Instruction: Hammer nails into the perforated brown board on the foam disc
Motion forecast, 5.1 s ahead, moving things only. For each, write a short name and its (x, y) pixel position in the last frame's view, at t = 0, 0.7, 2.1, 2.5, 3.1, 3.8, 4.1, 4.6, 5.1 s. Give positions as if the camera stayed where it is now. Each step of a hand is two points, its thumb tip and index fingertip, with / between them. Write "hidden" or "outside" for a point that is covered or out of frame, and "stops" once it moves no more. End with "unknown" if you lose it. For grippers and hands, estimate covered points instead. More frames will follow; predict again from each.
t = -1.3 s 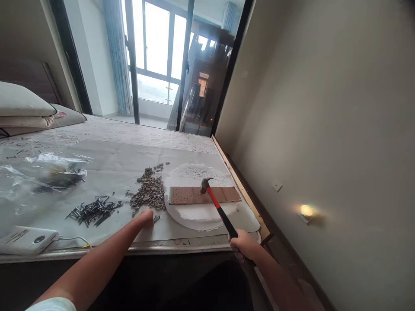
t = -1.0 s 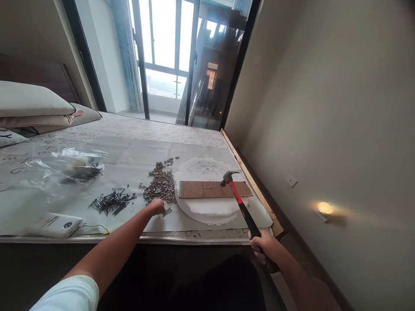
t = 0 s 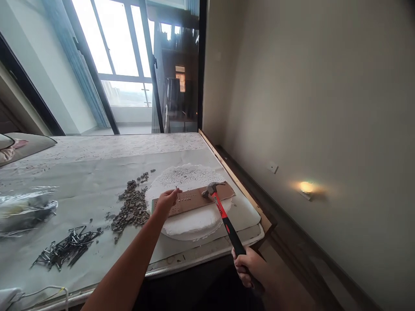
red and black claw hammer: (228, 225) (228, 220) hidden (221, 213) (219, 202) (213, 208) (209, 216) (213, 216) (221, 224)
steel nail: (178, 189) hidden hidden (188, 196) (189, 196) (189, 198) (189, 199) (190, 201) hidden
left hand: (180, 188)/(182, 194) (191, 188)/(190, 197) (188, 193)/(187, 198) (189, 196)/(189, 199) (191, 197)/(192, 198) (191, 197)/(192, 200) (191, 199)/(191, 201) (181, 194)/(182, 193) (156, 188)/(159, 186)

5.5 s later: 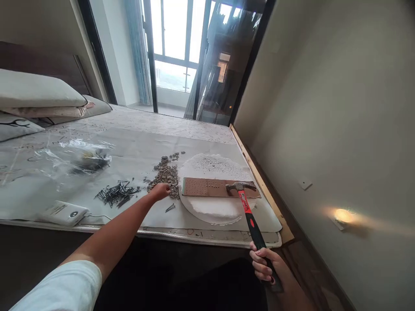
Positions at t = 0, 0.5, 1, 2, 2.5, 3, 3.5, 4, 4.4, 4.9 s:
red and black claw hammer: (252, 225) (251, 225) (252, 223) (251, 220) (251, 219) (252, 218) (247, 214) (247, 198) (248, 195) (240, 202)
steel nail: (170, 206) (173, 203) (193, 198) hidden hidden (224, 181) (221, 178) (218, 180) stops
left hand: (171, 192)/(170, 195) (168, 205)/(169, 205) (189, 201)/(189, 200) (223, 176)/(218, 182) (224, 177)/(217, 182) (223, 180)/(217, 184) (220, 180)/(218, 179) (219, 181)/(221, 182) stops
right hand: (257, 253)/(256, 252) (251, 253)/(251, 248) (253, 253)/(252, 247) (255, 252)/(252, 246) (254, 253)/(252, 247) (257, 251)/(253, 246) (253, 248)/(251, 243) (257, 235)/(258, 232) (257, 232)/(259, 228) (254, 237)/(252, 234)

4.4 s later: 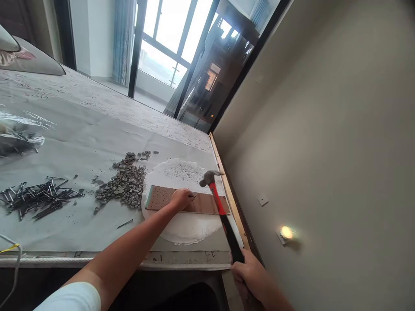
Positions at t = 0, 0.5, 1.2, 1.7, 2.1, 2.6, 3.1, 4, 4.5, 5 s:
red and black claw hammer: (225, 221) (215, 228) (218, 236) (223, 257) (220, 253) (221, 249) (224, 248) (227, 244) stops
steel nail: (124, 224) (124, 224) (124, 224) (124, 224) (133, 220) (147, 214) (188, 193) hidden hidden (203, 193)
left hand: (194, 198)/(194, 199) (194, 198)/(193, 200) (183, 185)/(186, 183) (130, 204)/(128, 206) unknown
right hand: (231, 270)/(233, 264) (225, 274)/(224, 269) (220, 279)/(220, 274) (224, 292)/(224, 287) (220, 291)/(217, 284) (218, 290)/(216, 282) (221, 288)/(221, 281) (228, 283)/(224, 278) stops

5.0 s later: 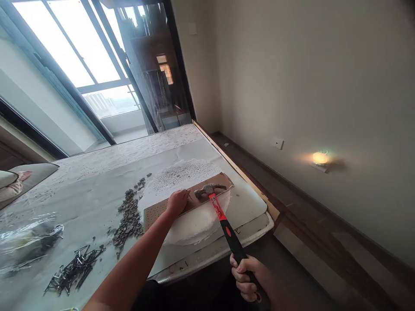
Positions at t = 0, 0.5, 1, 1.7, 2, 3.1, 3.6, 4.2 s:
red and black claw hammer: (227, 228) (229, 229) (225, 228) (221, 201) (216, 210) (221, 228) (186, 265) (182, 255)
steel nail: (189, 191) (188, 194) (187, 197) (178, 201) (176, 207) (176, 207) hidden hidden
left hand: (189, 191)/(187, 199) (190, 193)/(188, 200) (188, 194)/(188, 200) (183, 198)/(189, 198) (173, 197)/(178, 193) (155, 196)/(162, 193) (85, 236)/(101, 227) (149, 238)/(158, 233)
right hand: (239, 271)/(236, 266) (240, 272)/(238, 266) (234, 276)/(232, 265) (230, 255)/(230, 248) (230, 261)/(229, 254) (236, 286)/(238, 282) (218, 285)/(211, 283) (203, 253)/(204, 251)

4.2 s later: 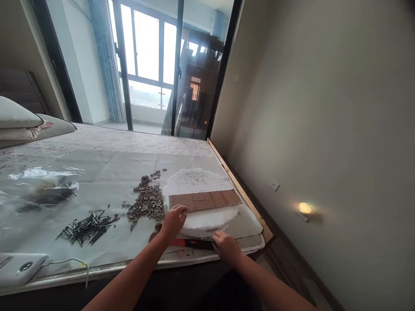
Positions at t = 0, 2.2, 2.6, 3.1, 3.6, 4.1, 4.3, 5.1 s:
left hand: (186, 211)/(190, 211) (193, 216)/(198, 211) (196, 208)/(200, 206) (199, 205)/(200, 203) (196, 210)/(199, 207) (195, 215)/(199, 210) (195, 215)/(200, 210) (191, 217)/(197, 212)
right hand: (215, 241)/(214, 241) (200, 203)/(200, 199) (206, 196)/(206, 198) (211, 193)/(211, 196) (204, 200)/(203, 197) (209, 200)/(207, 197) stops

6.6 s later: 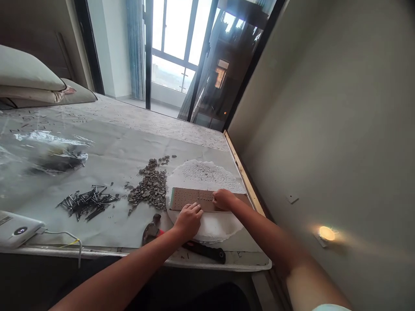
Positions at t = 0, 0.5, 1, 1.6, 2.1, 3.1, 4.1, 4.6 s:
steel nail: (213, 200) (216, 187) (205, 220) hidden hidden (186, 206) (188, 200) (191, 197)
left hand: (199, 220)/(203, 215) (199, 218)/(203, 215) (206, 221)/(208, 231) (193, 223)/(196, 222) (191, 225)/(194, 225) (188, 199)/(192, 201) (187, 194)/(192, 199) (191, 197)/(194, 195)
right hand: (213, 201)/(216, 199) (218, 188)/(220, 193) (212, 211)/(212, 212) (201, 203)/(200, 204) (201, 201)/(200, 203) (203, 195)/(200, 197) (201, 198)/(200, 197) (200, 191)/(201, 188)

